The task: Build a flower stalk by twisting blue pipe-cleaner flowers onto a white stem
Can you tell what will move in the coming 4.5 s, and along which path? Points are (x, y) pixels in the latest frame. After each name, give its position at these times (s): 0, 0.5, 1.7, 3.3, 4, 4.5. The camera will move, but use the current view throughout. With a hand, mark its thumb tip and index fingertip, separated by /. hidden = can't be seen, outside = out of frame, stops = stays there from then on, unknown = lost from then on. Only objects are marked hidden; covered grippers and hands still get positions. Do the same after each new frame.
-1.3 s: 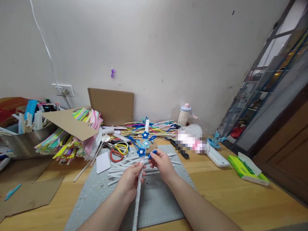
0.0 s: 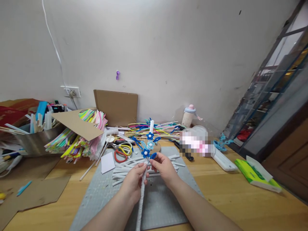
white stem with blue flowers: (144, 173) (145, 172) (146, 171) (145, 171) (140, 169) (139, 169)
blue pipe-cleaner leaf loop: (153, 156) (154, 155) (153, 155) (153, 155) (145, 150) (146, 151)
right hand: (149, 160)/(151, 161) (151, 158)/(152, 161) (151, 158)/(151, 161) (150, 159)/(151, 160) (159, 152)/(159, 156) (159, 152)/(159, 156)

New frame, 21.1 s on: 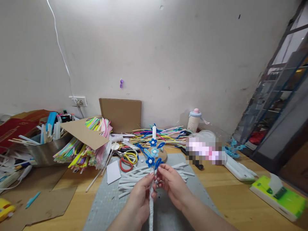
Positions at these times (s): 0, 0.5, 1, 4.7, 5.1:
white stem with blue flowers: (152, 180) (157, 183) (158, 183) (141, 177) (141, 177)
blue pipe-cleaner leaf loop: (158, 162) (163, 166) (164, 167) (144, 156) (144, 157)
left hand: (155, 174)/(154, 174) (162, 179)/(161, 180) (162, 180)/(163, 184) (142, 166)/(142, 167) (143, 166)/(143, 167)
right hand: (159, 167)/(158, 170) (160, 172)/(160, 175) (161, 174)/(160, 177) (157, 166)/(152, 173) (168, 165)/(169, 166)

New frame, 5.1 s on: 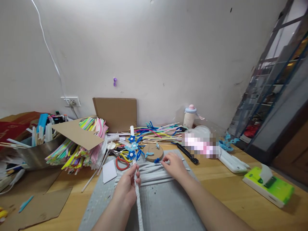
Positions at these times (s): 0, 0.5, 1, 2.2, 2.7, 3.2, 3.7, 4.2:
white stem with blue flowers: (135, 175) (137, 176) (137, 175) (138, 175) (138, 175) (144, 178) stops
blue pipe-cleaner leaf loop: (139, 155) (141, 156) (141, 155) (141, 155) (141, 155) (147, 159) stops
small blue pipe-cleaner piece: (157, 160) (154, 151) stops
white pipe cleaner: hidden hidden hidden (153, 150) (151, 172) (131, 181) (136, 182) (143, 172)
left hand: (137, 164)/(137, 165) (139, 166)/(139, 166) (139, 166)/(139, 166) (139, 166)/(139, 165) (140, 166)/(139, 165) (147, 173)/(145, 170) (146, 172)/(144, 170) (147, 173)/(146, 172)
right hand: (163, 162)/(164, 163) (163, 160)/(163, 162) (156, 167)/(155, 165) (166, 151)/(162, 149) (155, 170)/(157, 174) (144, 183)/(143, 180) (149, 183)/(147, 184) (149, 178)/(149, 182)

